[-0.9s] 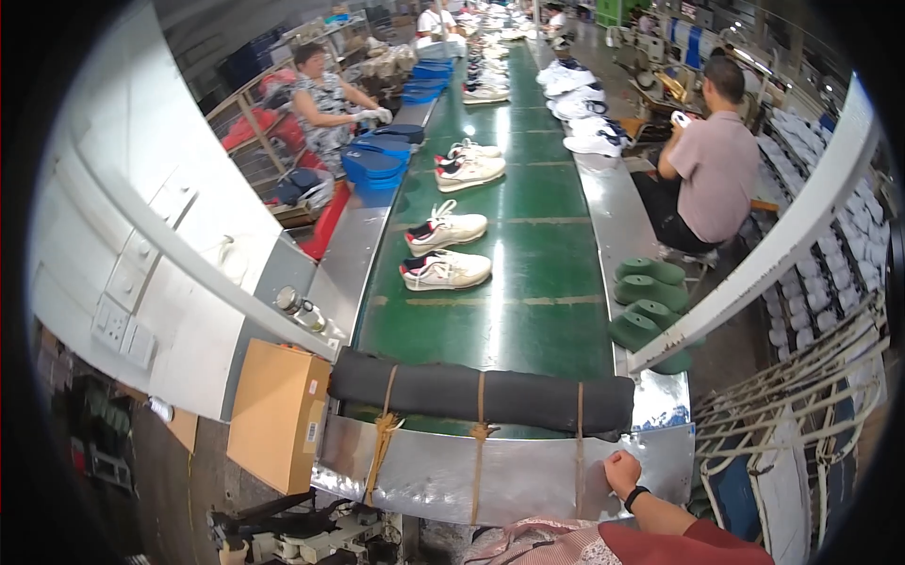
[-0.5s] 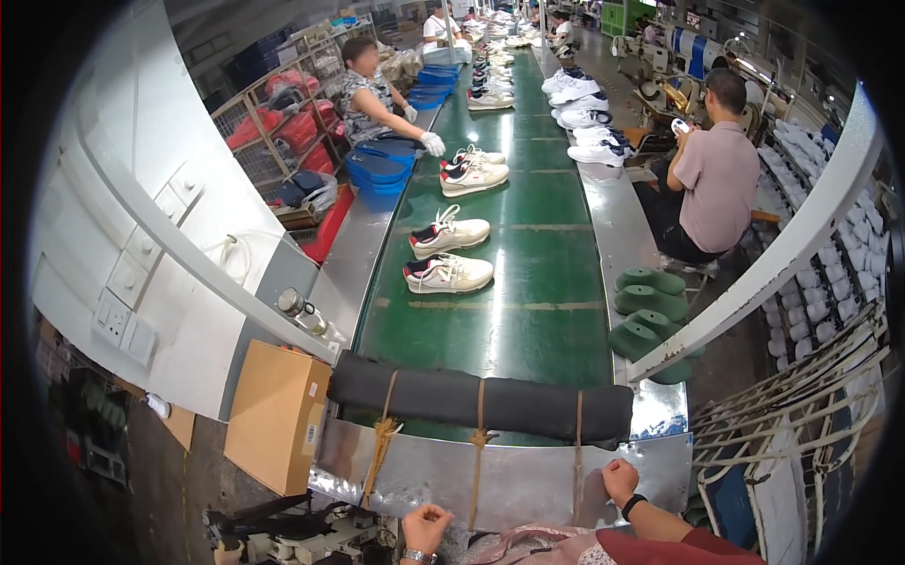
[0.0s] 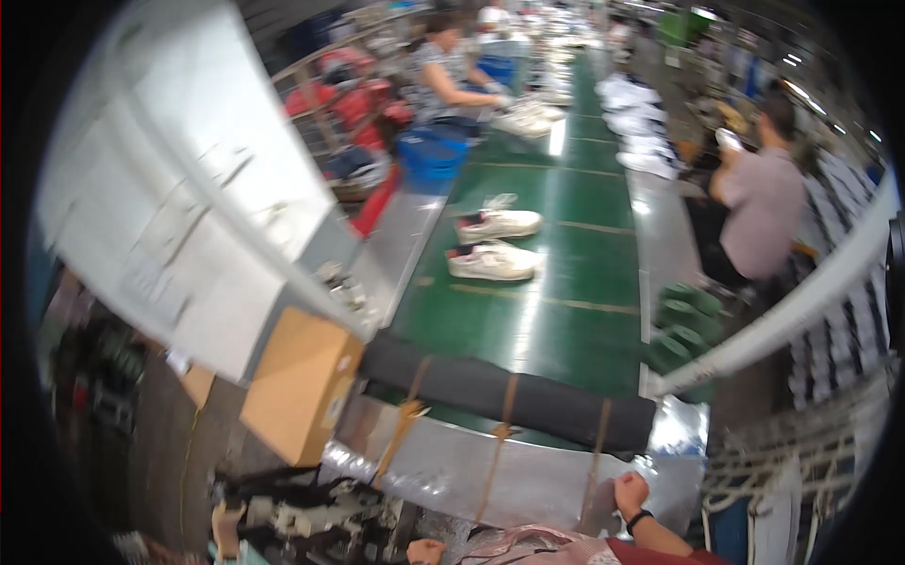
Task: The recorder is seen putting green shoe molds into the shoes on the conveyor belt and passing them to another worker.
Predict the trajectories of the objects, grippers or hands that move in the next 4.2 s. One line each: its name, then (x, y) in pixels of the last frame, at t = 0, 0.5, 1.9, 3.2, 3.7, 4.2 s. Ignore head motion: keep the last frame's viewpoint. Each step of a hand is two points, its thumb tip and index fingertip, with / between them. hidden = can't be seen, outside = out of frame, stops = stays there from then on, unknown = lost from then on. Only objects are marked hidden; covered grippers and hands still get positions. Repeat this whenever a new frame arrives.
left hand: (445, 543)/(440, 544) (473, 520)/(470, 523) (481, 530)/(481, 531) (464, 537)/(461, 536) (461, 537)/(459, 536) (460, 529)/(459, 529)
right hand: (620, 482)/(623, 483) (627, 468)/(630, 472) (625, 467)/(630, 464) (614, 479)/(616, 481) stops

